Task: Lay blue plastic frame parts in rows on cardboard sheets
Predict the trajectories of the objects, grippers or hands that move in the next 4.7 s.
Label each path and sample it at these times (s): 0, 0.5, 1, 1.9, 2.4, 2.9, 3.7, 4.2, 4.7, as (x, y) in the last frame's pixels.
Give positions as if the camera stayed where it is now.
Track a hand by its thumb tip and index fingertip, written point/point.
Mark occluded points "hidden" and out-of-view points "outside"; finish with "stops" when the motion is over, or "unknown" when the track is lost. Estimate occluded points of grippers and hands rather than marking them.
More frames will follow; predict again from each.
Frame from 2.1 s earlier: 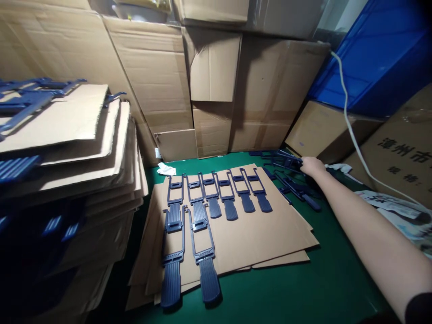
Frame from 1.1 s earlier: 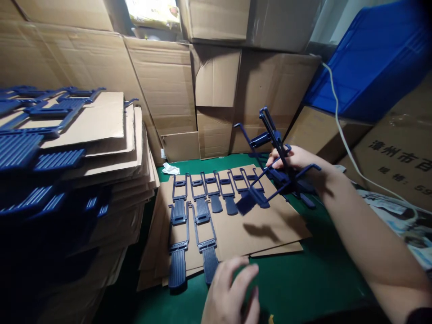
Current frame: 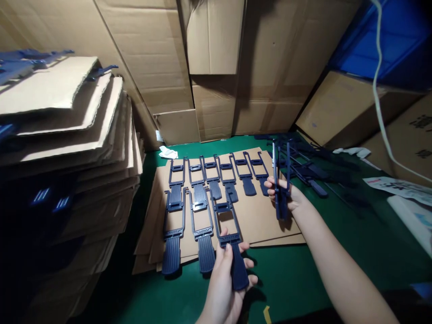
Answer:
blue plastic frame part: (230, 238) (226, 239) (232, 236) (226, 232) (225, 232) (221, 227) hidden hidden (226, 221)
bunch of blue plastic frames: (281, 182) (278, 183) (279, 182) (277, 182) (277, 183) (276, 183) (236, 218) (233, 222) (211, 218)
left hand: (230, 242)/(222, 231) (238, 241)/(215, 229) (249, 251)/(220, 230) (231, 245)/(227, 235) (230, 244)/(229, 238) (222, 245)/(230, 236) (239, 234)/(221, 216) (231, 207)/(234, 205) (206, 196)/(208, 195)
right hand: (268, 180)/(272, 182) (266, 180)/(268, 184) (265, 180)/(270, 185) (266, 180)/(269, 182) (265, 180)/(268, 182) (264, 181)/(268, 182) (233, 200)/(230, 200) (266, 171)/(261, 170) (308, 152)/(304, 146)

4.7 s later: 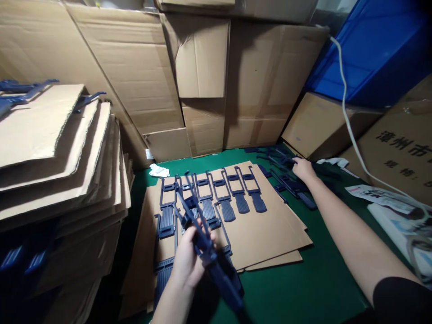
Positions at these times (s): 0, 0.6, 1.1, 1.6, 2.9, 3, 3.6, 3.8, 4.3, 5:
bunch of blue plastic frames: (206, 248) (188, 274) (190, 276) (194, 272) (206, 273) (207, 272) (203, 273) (204, 274) (205, 271) (208, 269)
bunch of blue plastic frames: (283, 164) (274, 178) (280, 163) (271, 156) hidden hidden hidden hidden hidden hidden
bunch of blue plastic frames: hidden hidden hidden hidden hidden hidden (309, 182) (311, 182) (310, 178) (308, 171)
left hand: (200, 223)/(202, 222) (202, 229)/(207, 232) (204, 228)/(209, 232) (201, 221)/(213, 226) (201, 242)/(202, 255) (202, 240)/(203, 254) (198, 239)/(198, 251) (200, 239)/(202, 251) (202, 236)/(202, 250) (207, 235)/(207, 248)
right hand: (295, 166)/(292, 160) (278, 183)/(284, 180) (290, 168)/(291, 163) (277, 157)/(279, 158) unknown

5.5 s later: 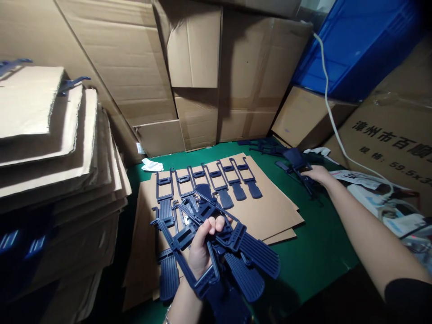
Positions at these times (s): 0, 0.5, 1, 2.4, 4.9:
bunch of blue plastic frames: (216, 250) (211, 244) (203, 248) (216, 254) hidden
bunch of blue plastic frames: (297, 168) (288, 159) (206, 202) hidden hidden
brown cardboard sheet: (221, 208) (221, 208) (221, 208) hidden (217, 194)
left hand: (209, 221)/(209, 236) (203, 221)/(206, 223) (209, 224)/(213, 218) (213, 233)/(216, 237) unknown
right hand: (301, 173)/(303, 174) (307, 162)/(307, 161) (216, 201)/(203, 180) unknown

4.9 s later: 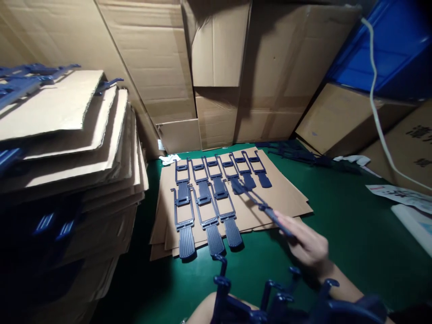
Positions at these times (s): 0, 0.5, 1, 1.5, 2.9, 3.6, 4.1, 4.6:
bunch of blue plastic frames: hidden hidden (238, 275) (239, 281) (216, 269) (231, 283) (248, 298) (236, 289)
blue plastic frame part: (269, 212) (251, 216) hidden hidden hidden hidden hidden hidden
blue plastic frame part: hidden hidden (258, 245) (312, 194) (268, 215) (269, 215) hidden hidden
right hand: (287, 232)/(278, 220) (268, 243)/(256, 234) (261, 201)/(258, 208) (338, 188)/(340, 194) (291, 239)/(272, 227) (285, 241)/(268, 225) unknown

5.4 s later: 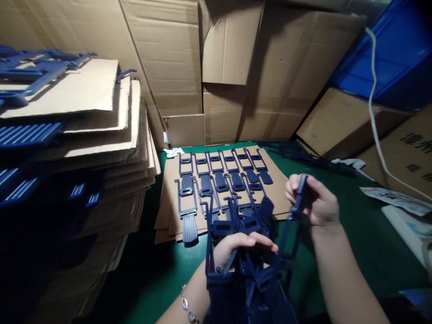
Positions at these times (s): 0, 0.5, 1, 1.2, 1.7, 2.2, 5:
bunch of blue plastic frames: (244, 261) (237, 255) (237, 251) (237, 252) (243, 255) (278, 265) (358, 197)
blue plastic frame part: (294, 221) (337, 197) (288, 210) (286, 209) (284, 205) stops
left hand: (253, 241)/(269, 244) (243, 239)/(250, 251) (243, 238)/(251, 255) (244, 239)/(252, 255) (256, 239)/(259, 254) (301, 271)/(292, 281) (200, 262)/(206, 259)
right hand: (309, 175)/(302, 187) (347, 215)/(354, 213) (310, 238)/(296, 231) (307, 237)/(292, 230) (306, 231)/(288, 213) (289, 262)/(268, 240) (338, 185)/(332, 189)

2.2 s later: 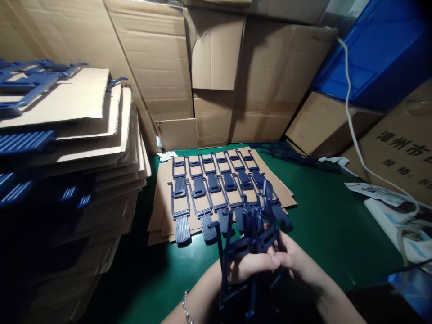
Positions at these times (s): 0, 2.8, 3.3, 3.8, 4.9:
bunch of blue plastic frames: (253, 252) (328, 191) (312, 190) (304, 180) (304, 180)
left hand: (280, 259)/(273, 270) (190, 259)/(196, 257) (159, 260)/(165, 256) (167, 229)/(167, 223) (165, 221)/(166, 212)
right hand: (272, 253)/(255, 235) (323, 182)/(318, 186) (315, 185)/(318, 184) (313, 169)/(324, 162) (267, 189)/(265, 192)

